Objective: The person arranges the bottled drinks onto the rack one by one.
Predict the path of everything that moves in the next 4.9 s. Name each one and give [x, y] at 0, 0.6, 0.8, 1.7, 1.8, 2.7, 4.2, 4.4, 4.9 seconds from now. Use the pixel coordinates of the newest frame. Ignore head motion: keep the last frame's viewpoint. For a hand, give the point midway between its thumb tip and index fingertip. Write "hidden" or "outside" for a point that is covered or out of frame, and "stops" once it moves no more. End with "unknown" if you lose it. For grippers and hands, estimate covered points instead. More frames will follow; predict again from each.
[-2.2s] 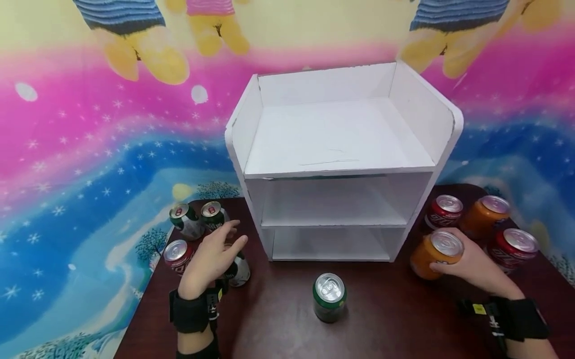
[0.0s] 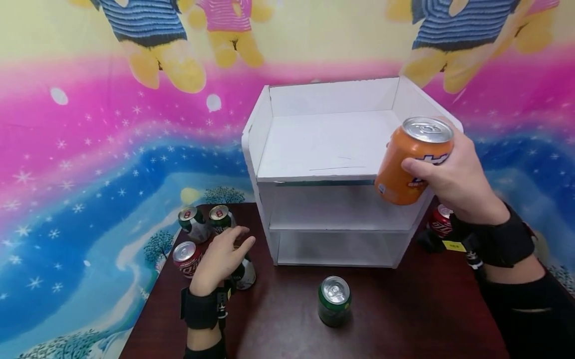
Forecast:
orange Fanta can: [413, 162] [405, 145] [402, 142] [394, 136] [393, 136] [363, 137] [320, 136] [320, 137] [306, 138]
right hand: [412, 143] [402, 122] [401, 116] [388, 137] [384, 138] [351, 144] [316, 148] [315, 149] [304, 150]

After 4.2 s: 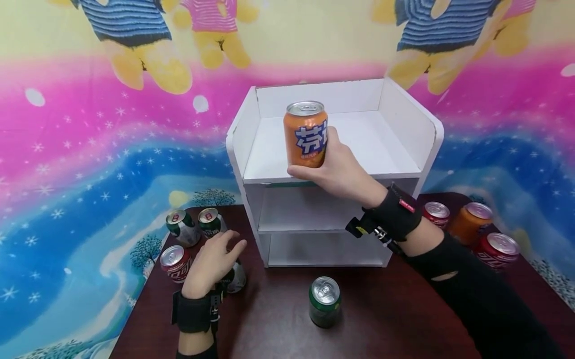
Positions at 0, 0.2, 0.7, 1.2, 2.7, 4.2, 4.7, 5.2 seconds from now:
orange Fanta can: [306, 137] [307, 138] [292, 139] [282, 139] [278, 136] [269, 136] [265, 136] [262, 135]
right hand: [304, 148] [302, 149] [291, 151] [284, 153] [281, 151] [277, 153] [273, 153] [270, 153]

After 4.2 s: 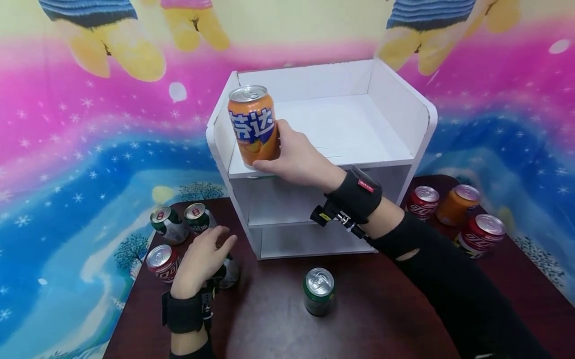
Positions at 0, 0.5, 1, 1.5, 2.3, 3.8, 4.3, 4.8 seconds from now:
left hand: [235, 235] [236, 236] [236, 235] [236, 234] [236, 235] [233, 237] [231, 252] [224, 251]
right hand: [262, 145] [258, 145] [254, 145] [253, 142] [280, 150] [384, 249] stops

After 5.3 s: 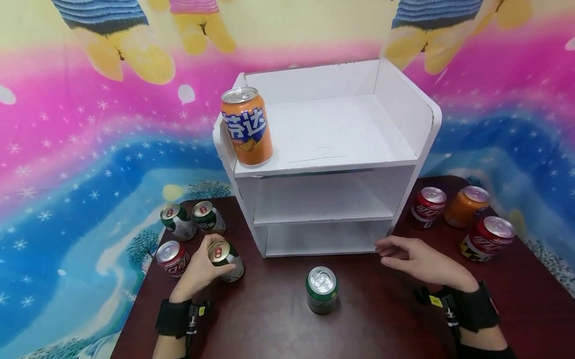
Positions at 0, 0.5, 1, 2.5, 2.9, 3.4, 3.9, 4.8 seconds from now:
green and white kvass can: [226, 261] [230, 261] [229, 261] [275, 201] [300, 158] [320, 138] [322, 130] [317, 122]
left hand: [231, 252] [235, 249] [234, 248] [298, 188] [324, 141] [343, 116] [345, 106] [317, 112]

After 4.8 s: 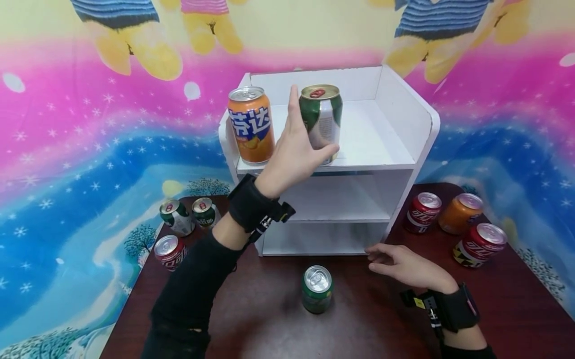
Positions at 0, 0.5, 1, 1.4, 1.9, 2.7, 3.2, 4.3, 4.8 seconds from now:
left hand: [321, 114] [323, 129] [321, 127] stops

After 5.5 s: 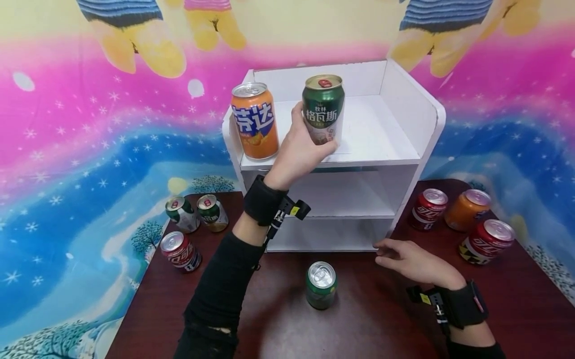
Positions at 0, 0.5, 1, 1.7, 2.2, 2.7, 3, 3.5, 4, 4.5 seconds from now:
left hand: [324, 120] [325, 121] [310, 141] [261, 239] [245, 228] [247, 230] [248, 230] [252, 228] stops
right hand: [378, 256] [379, 257] [380, 256] [393, 250] [416, 232] [440, 211] [441, 204] [435, 201] stops

